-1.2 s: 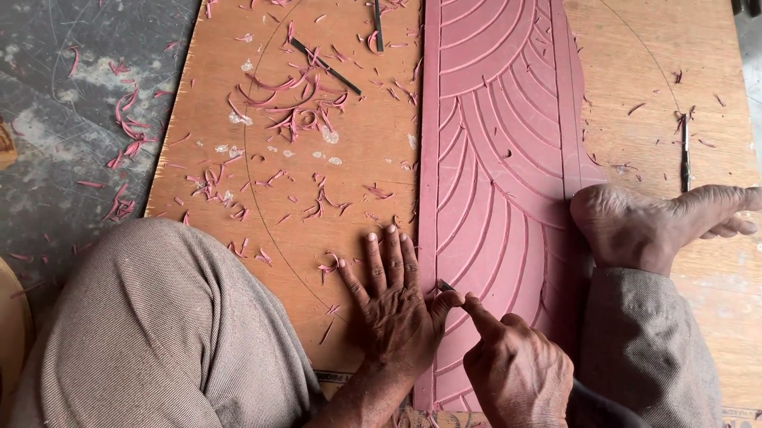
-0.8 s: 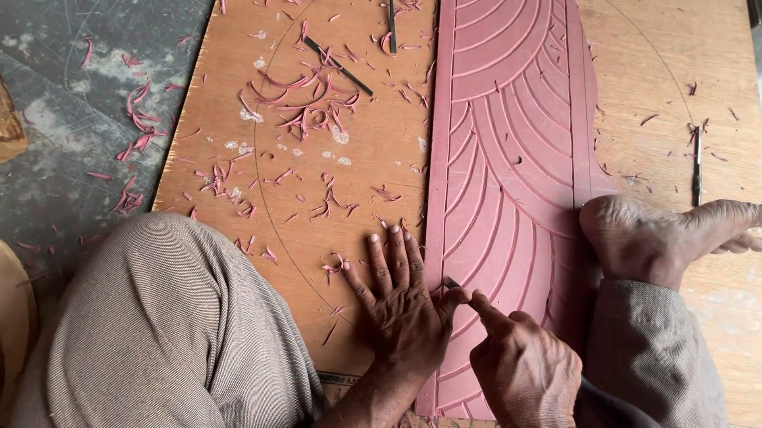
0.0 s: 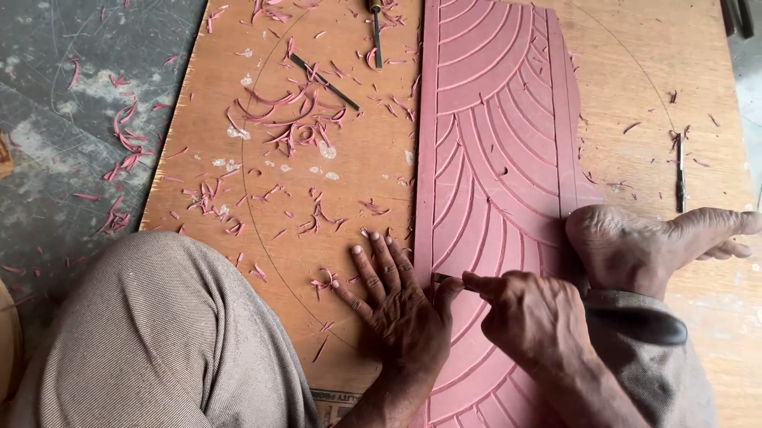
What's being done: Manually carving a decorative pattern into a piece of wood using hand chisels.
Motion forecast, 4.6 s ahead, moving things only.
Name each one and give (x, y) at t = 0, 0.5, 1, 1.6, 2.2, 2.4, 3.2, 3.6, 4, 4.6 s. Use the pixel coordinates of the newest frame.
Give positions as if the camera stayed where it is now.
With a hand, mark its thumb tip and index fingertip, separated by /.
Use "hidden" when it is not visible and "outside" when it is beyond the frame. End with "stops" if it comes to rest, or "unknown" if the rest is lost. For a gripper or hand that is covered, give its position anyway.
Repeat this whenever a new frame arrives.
long chisel with black handle: (560, 306) (598, 319) (537, 390) (538, 386) (554, 378) (560, 373) (569, 350) (589, 304) (594, 342) (549, 390)
left hand: (457, 274)/(386, 236) (473, 326)/(388, 241) (479, 314)/(414, 235) (482, 311)/(419, 240) (479, 299)/(415, 239) (479, 296)/(414, 239) (472, 283)/(406, 237) (476, 273)/(401, 236) (471, 309)/(397, 229) (502, 317)/(430, 230)
right hand: (506, 294)/(468, 275) (530, 300)/(498, 267) (503, 360)/(488, 315) (504, 359)/(481, 308) (510, 343)/(483, 303) (511, 342)/(482, 300) (513, 323)/(480, 288) (524, 286)/(488, 268) (536, 299)/(528, 284) (513, 352)/(501, 315)

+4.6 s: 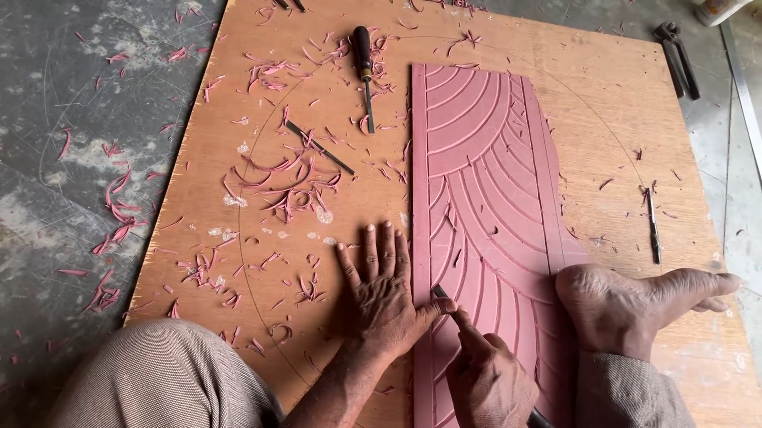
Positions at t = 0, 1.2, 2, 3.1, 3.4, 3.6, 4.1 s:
long chisel with black handle: (500, 371) (506, 357) (504, 347) (522, 337) (513, 340) (514, 336) (532, 334)
left hand: (458, 307)/(392, 228) (450, 287)/(387, 226) (449, 281)/(387, 223) (446, 266)/(381, 226) stops
right hand: (469, 339)/(458, 306) (473, 329)/(454, 297) (472, 324)/(453, 288) (476, 307)/(457, 282) (475, 313)/(457, 286) (475, 308)/(457, 284) (483, 303)/(458, 276)

